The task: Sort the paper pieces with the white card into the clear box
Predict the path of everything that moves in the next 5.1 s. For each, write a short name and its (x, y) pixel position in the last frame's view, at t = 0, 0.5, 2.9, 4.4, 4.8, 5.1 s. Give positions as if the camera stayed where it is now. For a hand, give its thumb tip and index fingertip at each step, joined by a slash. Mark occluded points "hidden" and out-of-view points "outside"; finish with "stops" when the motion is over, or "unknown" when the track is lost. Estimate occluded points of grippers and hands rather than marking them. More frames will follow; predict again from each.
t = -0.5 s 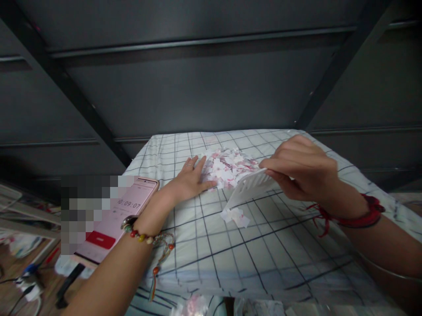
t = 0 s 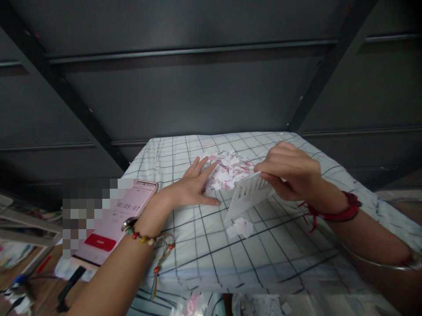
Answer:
white slotted plastic card: (249, 195) (262, 207) hidden (229, 176) stops
left hand: (219, 206)/(218, 164) (220, 215)/(230, 171) (234, 230)/(250, 199) (196, 171)/(194, 164) (198, 171)/(197, 165) (199, 172)/(198, 166)
right hand: (260, 175)/(256, 178) (281, 187)/(279, 194) unknown

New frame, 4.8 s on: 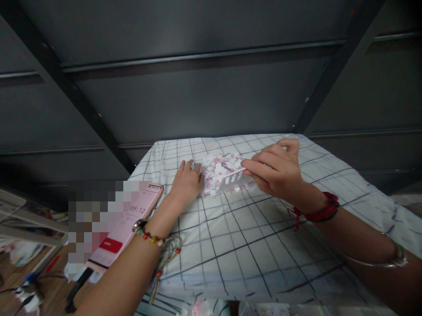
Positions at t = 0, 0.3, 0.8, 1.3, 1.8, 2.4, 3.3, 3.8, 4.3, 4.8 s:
white slotted plastic card: (234, 181) (236, 180) (252, 162) (237, 182) (239, 185) (241, 187) (248, 225) (222, 309) (252, 237) (235, 181)
left hand: (202, 174)/(202, 167) (204, 174)/(203, 168) (206, 175)/(204, 166) (216, 192)/(207, 167) (212, 179)/(204, 161) (209, 175)/(203, 162) (199, 210)/(197, 190) (175, 262)/(182, 228) (186, 236)/(187, 210) (197, 182)/(192, 169)
right hand: (243, 167)/(240, 167) (245, 167)/(241, 166) (265, 149)/(264, 150) (246, 167)/(246, 167) (248, 170)/(245, 168) (249, 172)/(247, 170) (272, 218)/(280, 230) outside/(256, 313) (268, 230)/(274, 228) (238, 167)/(240, 168)

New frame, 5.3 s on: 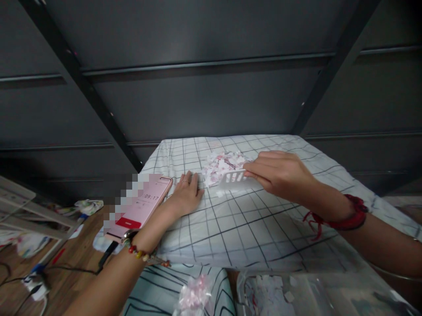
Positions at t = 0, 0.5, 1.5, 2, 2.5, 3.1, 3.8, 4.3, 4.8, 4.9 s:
white slotted plastic card: (236, 181) (249, 199) (296, 202) (228, 169) (241, 158) (246, 158) (249, 154) (257, 161) stops
left hand: (202, 189)/(197, 175) (213, 222)/(203, 195) (234, 221)/(218, 188) (202, 185)/(191, 170) (201, 187)/(192, 172) (226, 159)/(232, 153) (227, 160)/(224, 166) (215, 156)/(216, 160) (218, 161)/(220, 164) (219, 161)/(220, 164)
right hand: (247, 170)/(248, 173) (259, 191)/(256, 191) (313, 192)/(303, 189) (227, 157)/(231, 159) (238, 146)/(239, 149) (256, 145)/(252, 146) (266, 138)/(260, 141) (268, 144)/(267, 148) (271, 145)/(270, 149) (270, 146)/(270, 149)

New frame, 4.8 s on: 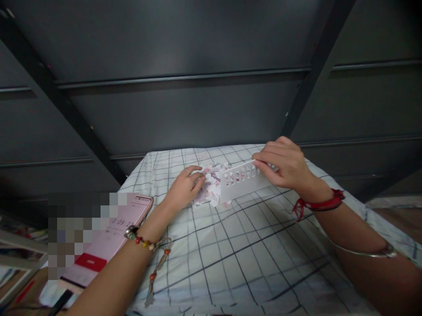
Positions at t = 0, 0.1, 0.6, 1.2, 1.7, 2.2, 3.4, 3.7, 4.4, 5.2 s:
white slotted plastic card: (244, 180) (244, 181) (240, 178) (242, 181) (242, 183) (245, 186) (266, 238) (256, 260) outside (258, 204)
small pink paper piece: (227, 205) (227, 205) (225, 203) (227, 206) (231, 211) (238, 216) (230, 250) (219, 268) outside hidden
left hand: (203, 177)/(206, 179) (204, 178)/(206, 180) (203, 178)/(205, 179) (204, 178)/(206, 181) (206, 179)/(207, 181) (206, 180)/(208, 182) (166, 293)/(177, 257) (157, 300)/(170, 265) (158, 296)/(169, 261) (169, 260)/(177, 243)
right hand: (255, 162)/(255, 165) (254, 162)/(254, 166) (256, 160)/(249, 162) (254, 162)/(247, 165) (254, 163)/(249, 165) (255, 162)/(251, 166) (306, 242)/(299, 236) (307, 271)/(297, 262) outside (282, 195)/(274, 190)

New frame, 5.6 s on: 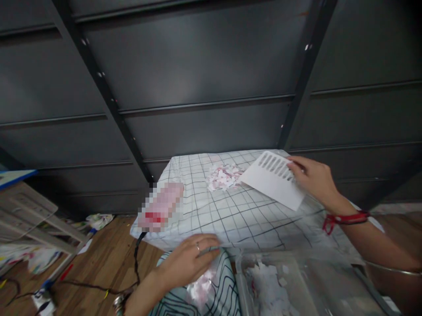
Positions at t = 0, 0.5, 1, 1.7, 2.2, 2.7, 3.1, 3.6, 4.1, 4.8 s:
white slotted plastic card: (274, 179) (274, 203) stops
clear plastic box: (298, 284) (298, 284) (298, 284) outside outside outside outside (306, 313) outside (297, 309)
left hand: (209, 254)/(221, 252) (206, 267)/(214, 260) (195, 261)/(206, 251) (190, 268)/(209, 259) (189, 262)/(207, 252) (186, 260)/(202, 250) (185, 257)/(200, 247) (197, 254)/(205, 243) (197, 262)/(203, 252) outside/(222, 302)
right hand: (286, 165)/(282, 162) (274, 201)/(268, 196) (273, 255)/(255, 251) (271, 258)/(257, 256) (266, 256)/(257, 255) (257, 253)/(245, 252) (255, 249)/(244, 247) (257, 250)/(246, 241) (275, 263)/(264, 263) (292, 249)/(266, 239)

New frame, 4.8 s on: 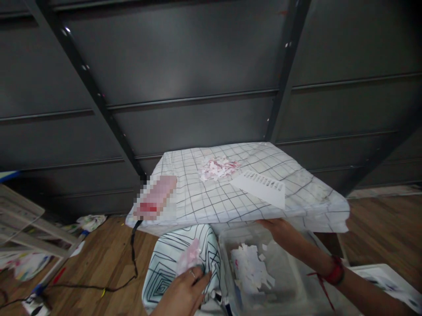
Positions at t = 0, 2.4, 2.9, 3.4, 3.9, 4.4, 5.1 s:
clear plastic box: (274, 268) (286, 276) (286, 278) (286, 278) (285, 279) (283, 273) (276, 268)
left hand: (196, 291)/(214, 276) (200, 308)/(216, 289) (203, 309)/(219, 296) (199, 312)/(215, 288) (204, 302)/(218, 293) outside/(215, 292) (207, 233)/(209, 225)
right hand: (276, 227)/(254, 221) outside/(233, 308) outside/(235, 315) outside (230, 282)/(231, 278) (229, 283)/(231, 279) (248, 194)/(247, 192)

